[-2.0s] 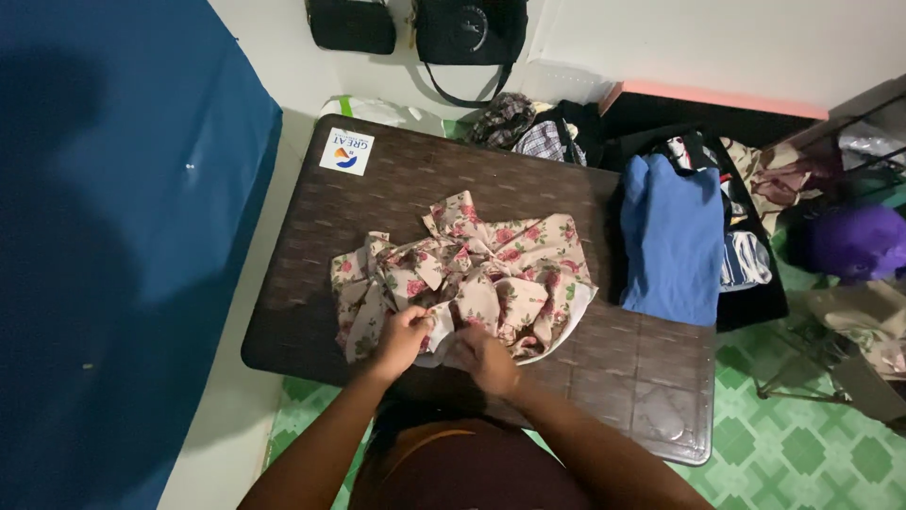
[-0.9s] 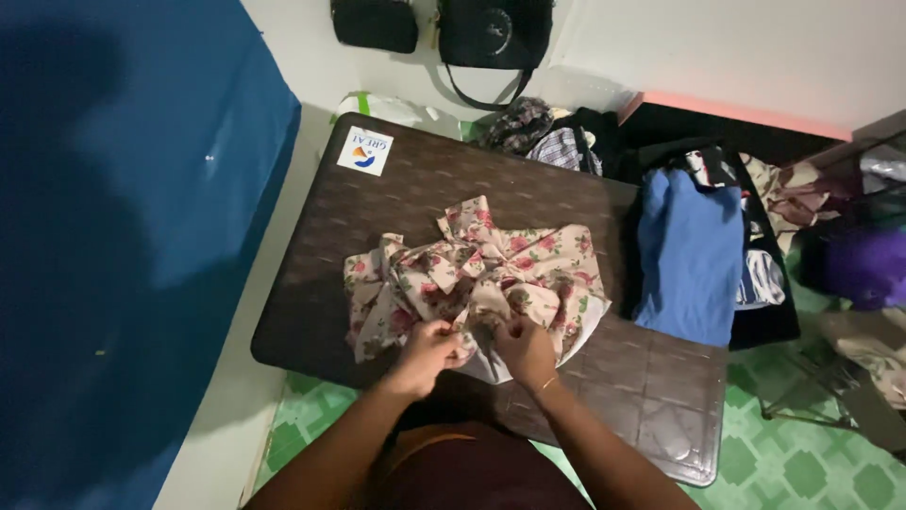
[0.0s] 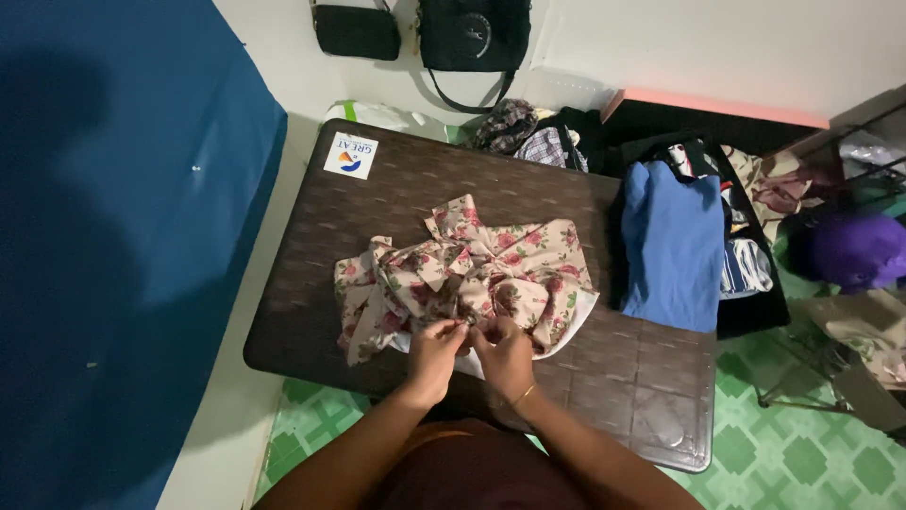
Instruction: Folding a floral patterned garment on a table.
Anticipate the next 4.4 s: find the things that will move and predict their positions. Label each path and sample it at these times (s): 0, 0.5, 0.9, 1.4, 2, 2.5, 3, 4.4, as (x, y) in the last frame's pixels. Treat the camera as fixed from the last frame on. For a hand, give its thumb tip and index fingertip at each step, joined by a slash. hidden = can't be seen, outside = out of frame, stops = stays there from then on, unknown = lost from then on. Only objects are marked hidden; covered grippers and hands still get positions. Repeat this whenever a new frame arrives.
left hand: (464, 328)/(468, 327) (464, 328)/(469, 326) (463, 333)/(464, 333) (462, 327)/(461, 330) (441, 306)/(444, 310) (454, 336)/(448, 326) (438, 307)/(437, 307) (464, 337)/(476, 339)
right hand: (475, 329)/(480, 328) (475, 327)/(478, 326) (472, 338)/(470, 336) (471, 336)/(469, 331) (484, 319)/(476, 305) (480, 314)/(482, 317) (495, 307)/(495, 305) (508, 303)/(517, 291)

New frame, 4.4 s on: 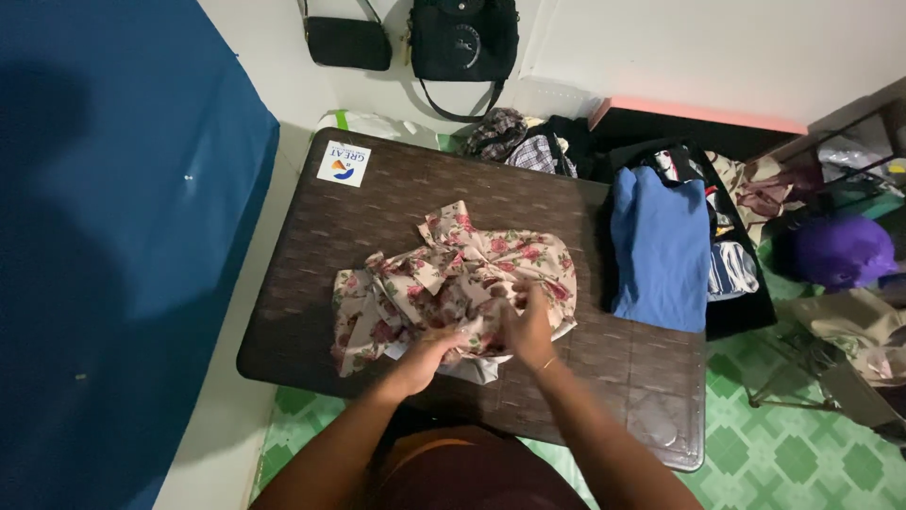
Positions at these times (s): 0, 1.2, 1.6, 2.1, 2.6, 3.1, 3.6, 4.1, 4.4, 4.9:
left hand: (461, 339)/(472, 341) (454, 362)/(449, 341) (457, 350)/(456, 353) (466, 336)/(465, 333) (465, 337)/(467, 334) (461, 336)/(465, 341) (462, 335)/(465, 341) (460, 334)/(465, 344) (463, 337)/(467, 348) (460, 343)/(463, 347)
right hand: (505, 305)/(513, 293) (481, 341)/(485, 346) (490, 319)/(492, 317) (473, 336)/(483, 333) (481, 334)/(471, 335) (475, 338)/(472, 337) (478, 332)/(467, 336) (475, 335)/(468, 343) stops

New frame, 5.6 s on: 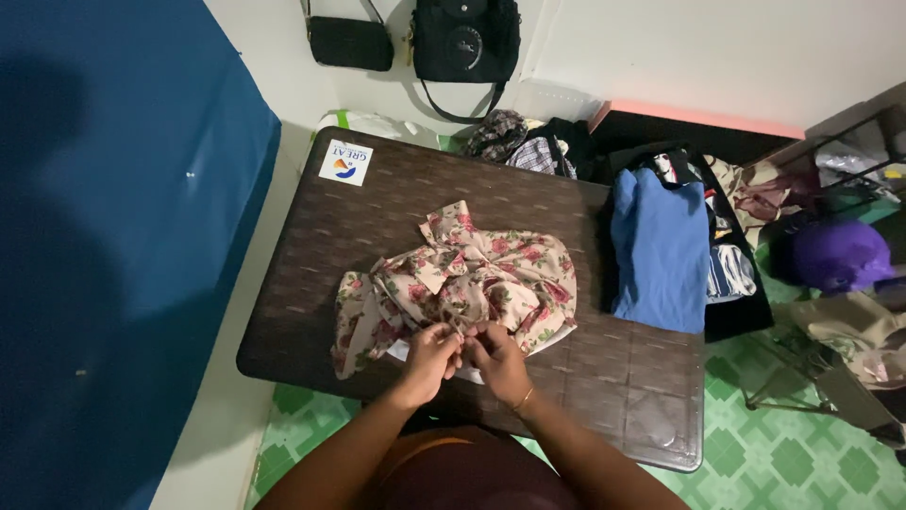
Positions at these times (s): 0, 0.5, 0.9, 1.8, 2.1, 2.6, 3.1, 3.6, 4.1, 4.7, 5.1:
left hand: (460, 336)/(461, 341) (462, 336)/(463, 332) (466, 336)/(468, 336) (461, 329)/(463, 329) (458, 330)/(463, 332) (459, 337)/(458, 328) (413, 294)/(410, 289) (408, 292)/(407, 286) (424, 297)/(428, 303) (443, 321)/(445, 318) (451, 332)/(451, 325)
right hand: (470, 342)/(470, 336) (474, 337)/(472, 337) (475, 335)/(472, 335) (476, 328)/(470, 331) (473, 332)/(467, 334) (488, 319)/(483, 327) (475, 340)/(467, 337) (508, 279)/(499, 293) (489, 282)/(479, 289) (471, 322)/(478, 313) (479, 320)/(471, 306)

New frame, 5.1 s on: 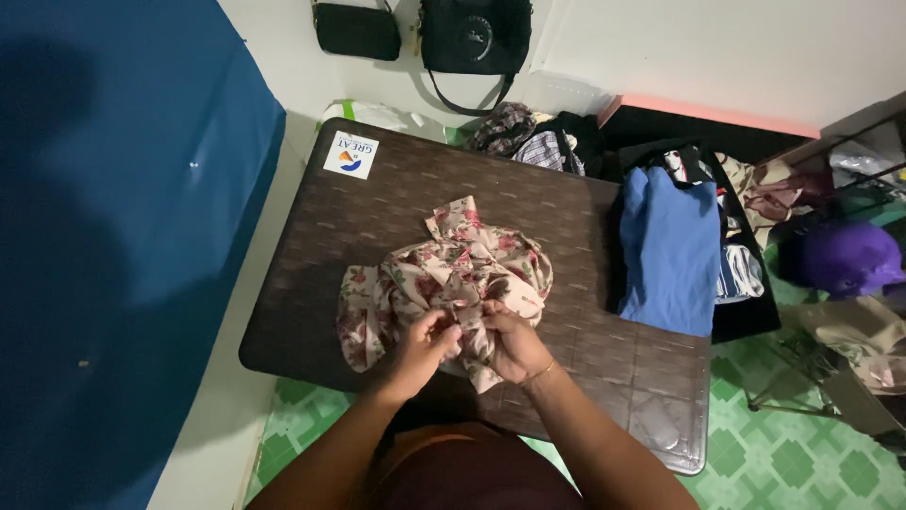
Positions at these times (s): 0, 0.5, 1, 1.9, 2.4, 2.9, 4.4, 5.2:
pink floral shirt: (450, 286) (450, 287) (452, 290) (452, 288) (451, 288) (452, 290) (431, 287) (438, 293)
left hand: (455, 329)/(455, 322) (455, 318)/(456, 317) (447, 318)/(452, 319) (462, 327)/(464, 325) (461, 326)/(465, 329) (465, 332)/(463, 331) (402, 319)/(403, 317) (424, 321)/(429, 326)
right hand: (483, 319)/(475, 304) (472, 325)/(467, 316) (496, 315)/(496, 323) (477, 323)/(472, 329) (475, 324)/(473, 331) (473, 329)/(473, 331) (412, 321)/(418, 329) (430, 324)/(429, 327)

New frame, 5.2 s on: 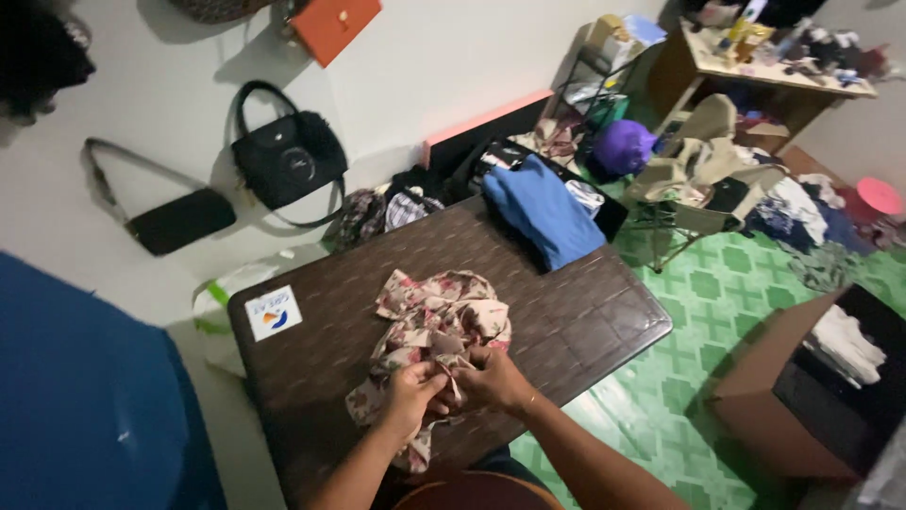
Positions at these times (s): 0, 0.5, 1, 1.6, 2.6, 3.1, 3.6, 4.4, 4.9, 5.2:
left hand: (446, 375)/(451, 375) (440, 370)/(445, 369) (431, 363)/(430, 373) (422, 364)/(427, 365) (408, 374)/(409, 369) (443, 386)/(435, 386) (427, 381)/(425, 376) (421, 380)/(420, 373) (421, 386)/(422, 376) (420, 386)/(418, 382)
right hand: (454, 370)/(454, 375) (451, 369)/(451, 368) (439, 375)/(438, 364) (454, 357)/(446, 357) (452, 352)/(434, 353) (457, 349)/(442, 349) (446, 370)/(446, 377) (437, 379)/(447, 382) (440, 383)/(438, 390) (433, 388)/(434, 396)

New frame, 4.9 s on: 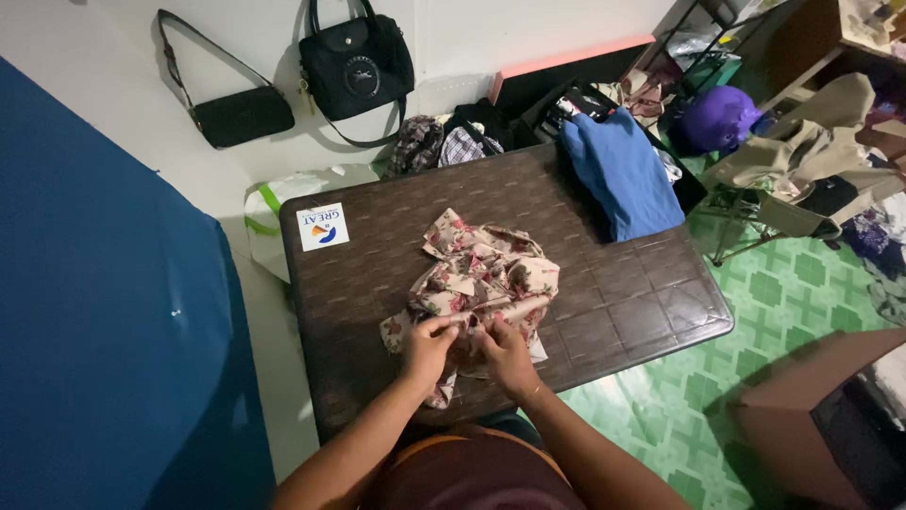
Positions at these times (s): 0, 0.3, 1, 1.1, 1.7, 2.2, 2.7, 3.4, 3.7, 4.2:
left hand: (458, 330)/(460, 320) (457, 330)/(456, 326) (453, 329)/(451, 325) (453, 330)/(451, 326) (451, 334)/(460, 329) (459, 336)/(460, 335) (461, 328)/(467, 325) (453, 276)/(452, 282) (458, 289)/(453, 296) (460, 297)/(463, 299)
right hand: (478, 332)/(475, 338) (470, 335)/(470, 342) (471, 332)/(473, 338) (470, 334)/(472, 339) (468, 335)/(469, 340) (467, 335)/(469, 342) (470, 329)/(471, 333) (457, 289)/(461, 282) (468, 287)/(467, 287) (482, 286)/(472, 286)

